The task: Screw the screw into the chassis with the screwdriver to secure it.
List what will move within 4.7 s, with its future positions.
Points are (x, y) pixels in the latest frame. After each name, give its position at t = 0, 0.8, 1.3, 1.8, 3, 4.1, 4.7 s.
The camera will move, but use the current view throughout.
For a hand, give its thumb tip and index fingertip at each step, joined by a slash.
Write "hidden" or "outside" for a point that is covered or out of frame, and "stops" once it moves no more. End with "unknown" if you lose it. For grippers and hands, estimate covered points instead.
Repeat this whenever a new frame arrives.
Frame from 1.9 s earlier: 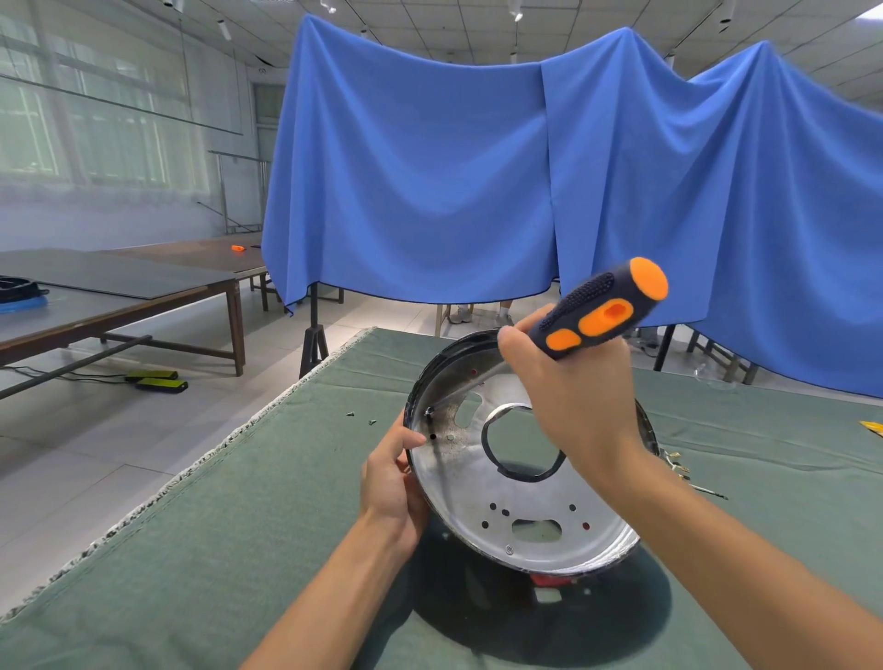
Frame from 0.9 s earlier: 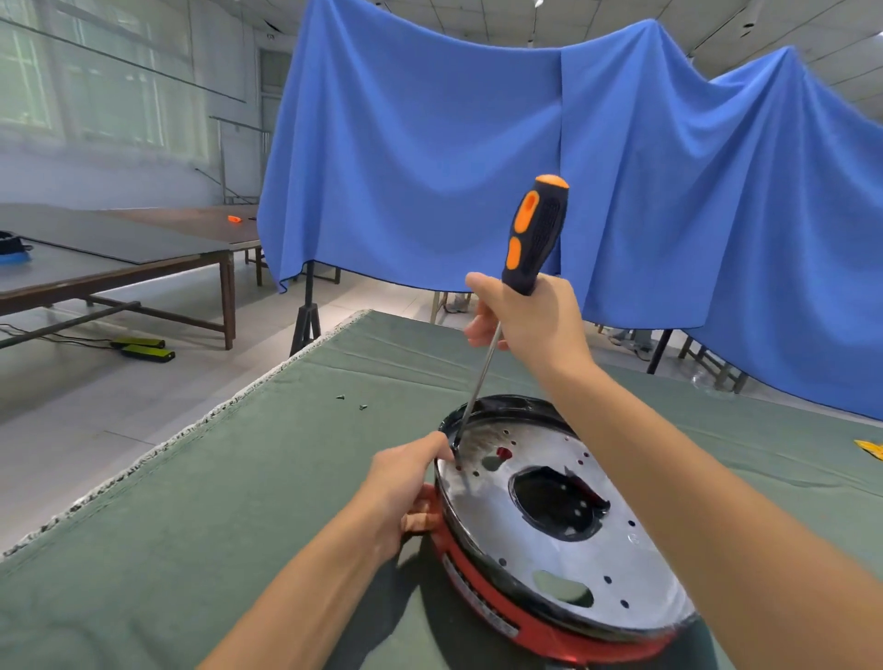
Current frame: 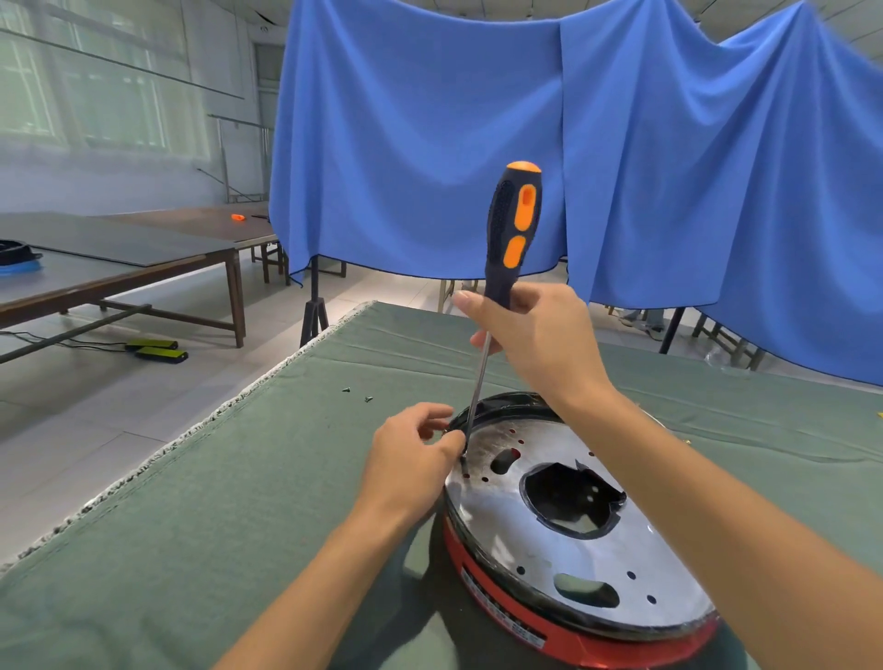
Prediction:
black and orange screwdriver: (499, 293) (498, 300) (476, 302) (491, 304) (503, 304) (498, 305) (493, 305)
left hand: (456, 428)/(457, 407) (484, 403)/(494, 422) (477, 403)/(487, 410) (475, 410)/(484, 409) (475, 414)/(486, 409) (442, 443)/(485, 408) (456, 444)/(498, 409)
right hand: (456, 283)/(472, 318) (484, 288)/(480, 285) (453, 282)/(462, 274) (468, 267)/(476, 265) (466, 247)/(508, 247) (460, 268)/(494, 272) (455, 267)/(494, 267)

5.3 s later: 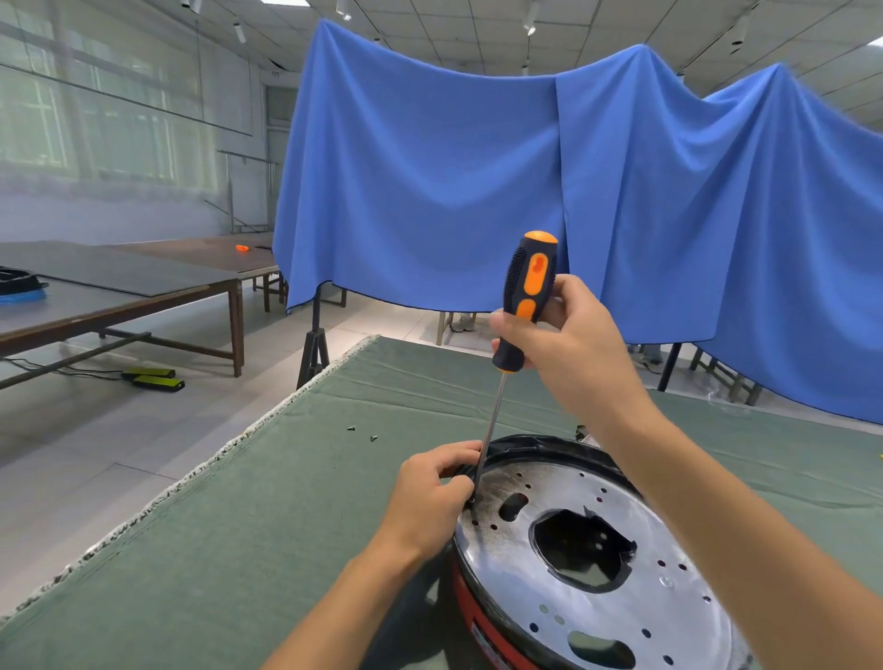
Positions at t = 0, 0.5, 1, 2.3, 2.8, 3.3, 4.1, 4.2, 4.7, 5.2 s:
black and orange screwdriver: (510, 355) (507, 353) (500, 354) (574, 335) (545, 408) (530, 444) (512, 447) (502, 456) (467, 483) (467, 486)
small screw: (374, 438) (374, 438) (374, 438) (374, 438) (374, 438) hidden hidden hidden hidden (330, 432)
left hand: (469, 487)/(512, 470) (469, 486)/(511, 470) (466, 484)/(511, 469) (473, 462)/(485, 454) (442, 457)/(453, 472) (375, 429)/(367, 432) (356, 410)/(362, 410) (354, 420)/(357, 419) (319, 443)/(343, 426) (330, 427)/(359, 414)
right hand: (487, 315)/(512, 303) (482, 319)/(500, 312) (483, 317)/(493, 313) (557, 320)/(567, 301) (540, 442)/(539, 426) (520, 472)/(522, 456) (508, 481)/(518, 439) (504, 494)/(506, 449) (495, 523)/(473, 486) (494, 521)/(471, 490)

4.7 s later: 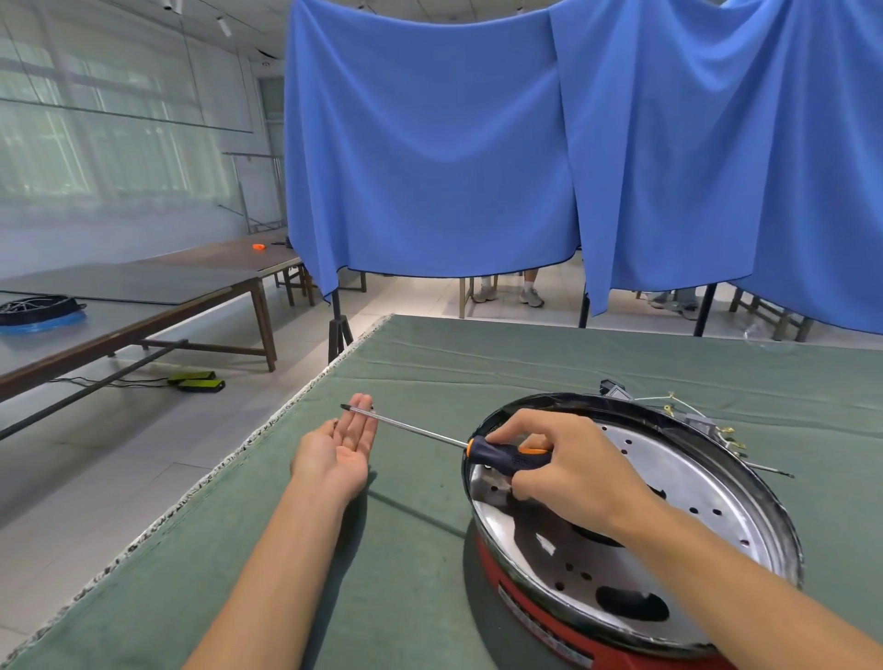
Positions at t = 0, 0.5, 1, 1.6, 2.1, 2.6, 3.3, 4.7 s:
black and orange screwdriver: (480, 449) (480, 452) (479, 453) (487, 454) (493, 434) (635, 365) (732, 382) (649, 338)
round metal chassis with red base: (631, 532) (631, 532) (631, 532) (631, 532) (631, 532) (631, 532) (621, 522) (627, 509)
small screw: (493, 489) (493, 489) (493, 489) (493, 489) (493, 489) (493, 489) hidden (536, 583)
small screw: hidden (345, 412) (345, 411) (353, 403) (356, 402) (452, 395) (583, 351) hidden
left hand: (336, 425)/(358, 405) (344, 408)/(370, 392) (341, 408)/(369, 392) (346, 397)/(361, 394) (356, 394)/(367, 393) (453, 390)/(466, 390) (552, 420)/(536, 416) (493, 415)/(492, 429)
right hand: (513, 486)/(486, 451) (511, 484)/(483, 455) (514, 494)/(480, 450) (518, 492)/(492, 456) (539, 440)/(502, 413) (573, 355)/(577, 367) (680, 367)/(671, 362) (598, 313)/(599, 321)

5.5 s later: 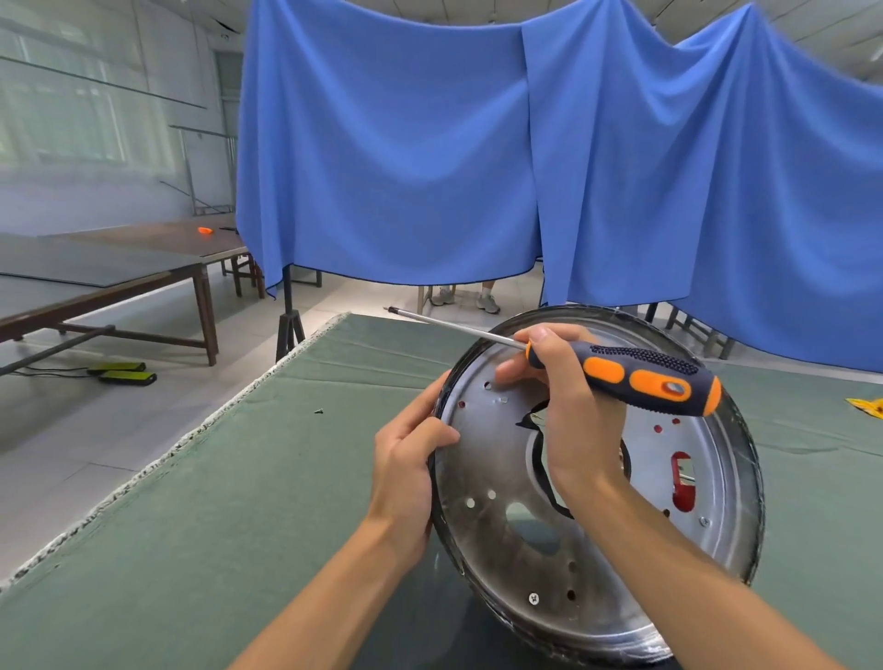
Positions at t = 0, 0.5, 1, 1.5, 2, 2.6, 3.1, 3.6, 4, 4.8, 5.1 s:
black and orange screwdriver: (563, 358) (560, 356) (587, 357) (566, 360) (558, 342) (468, 250) (505, 273) (523, 291) (509, 297) (521, 296) (508, 302)
round metal chassis with red base: (596, 483) (583, 475) (498, 423) (511, 425) (513, 425) (574, 497) (598, 536) (604, 554) stops
small screw: (534, 598) (531, 591) (503, 531) (509, 540) (509, 545) (564, 625) outside (672, 669) outside stops
small screw: (392, 309) (393, 325) (407, 370) (397, 402) (394, 404) hidden hidden hidden (482, 485) stops
left hand: (458, 437)/(477, 378) (447, 436)/(471, 391) (391, 436)/(379, 431) (397, 432)/(397, 393) (402, 429)/(394, 382) (459, 464)/(478, 433) (457, 486)/(449, 491) (476, 465)/(482, 454) (495, 440)/(511, 452) (473, 459)/(509, 449) (470, 472)/(504, 462)
right hand: (535, 329)/(518, 336) (532, 325)/(520, 334) (524, 343)/(523, 354) (507, 348)/(505, 354) (502, 338)/(502, 355) (449, 267)/(486, 284) (483, 289)/(491, 313) (502, 309)/(500, 335) (465, 281)/(509, 328) (468, 284)/(513, 311) (492, 305)/(493, 312)

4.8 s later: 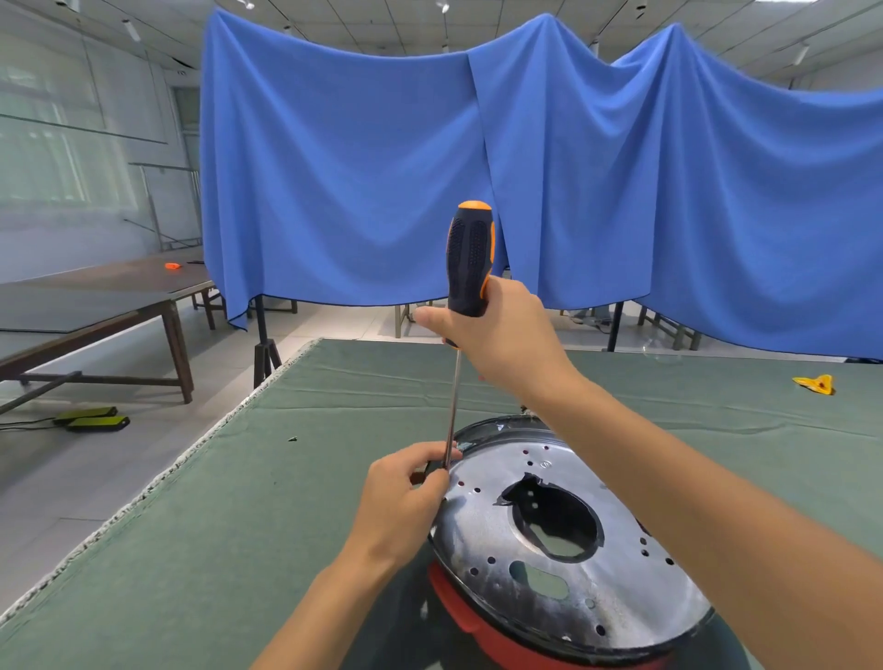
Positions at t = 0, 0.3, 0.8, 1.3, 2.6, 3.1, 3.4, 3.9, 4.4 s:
black and orange screwdriver: (465, 312) (453, 319) (461, 321) (452, 319) (475, 325) (486, 323) (482, 326) (476, 327) (473, 328)
left hand: (439, 469)/(470, 456) (435, 482)/(466, 469) (434, 480)/(462, 463) (458, 469)/(463, 477) (435, 481)/(450, 447) (429, 487)/(451, 445) (433, 488)/(450, 457) (430, 488)/(455, 459) (425, 491)/(450, 472)
right hand: (415, 305)/(460, 327) (439, 323)/(440, 330) (443, 324)/(455, 333) (423, 311)/(454, 320) (439, 320)/(457, 362) (457, 325)/(463, 358) (457, 328)/(464, 363) (439, 318)/(457, 360) (444, 321)/(456, 366)

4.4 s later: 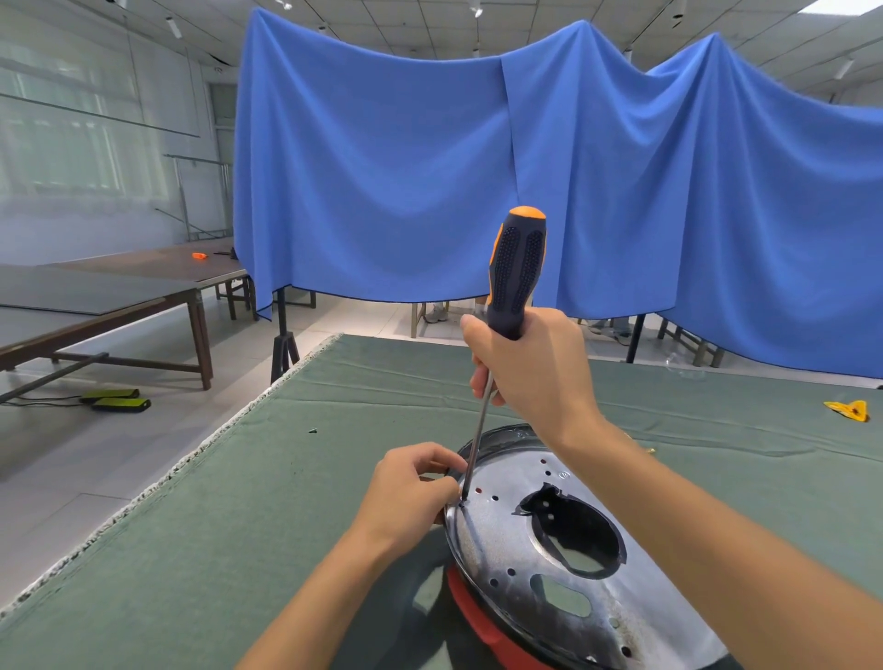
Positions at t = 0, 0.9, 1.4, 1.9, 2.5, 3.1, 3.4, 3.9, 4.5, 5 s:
black and orange screwdriver: (504, 332) (552, 313) (572, 290) (574, 288) (558, 293) (476, 313) (470, 321) (486, 333) (461, 326) (433, 335)
round metal chassis with red base: (585, 555) (579, 545) (540, 478) (548, 478) (551, 479) (542, 482) (544, 505) (564, 538) stops
small screw: hidden (581, 647) (531, 586) (528, 597) (531, 594) (528, 591) (537, 605) hidden hidden hidden
small screw: (464, 499) (459, 479) (437, 422) (433, 434) (428, 439) (415, 446) (418, 466) (445, 497) (441, 495) (437, 494)
left hand: (444, 492)/(470, 474) (452, 458)/(467, 481) (422, 444)/(445, 440) (429, 421)/(456, 413) (428, 415)/(458, 407) (427, 419)/(450, 422) (433, 434)/(462, 437) (425, 450)/(433, 421) (462, 433)/(470, 439) (441, 435)/(457, 435)
right hand: (475, 322)/(484, 369) (515, 291)/(516, 344) (530, 265)/(517, 317) (528, 264)/(519, 325) (514, 270)/(506, 333) (433, 281)/(458, 344) (433, 297)/(449, 358) (457, 316)/(465, 365) (417, 306)/(434, 345) (423, 309)/(414, 303)

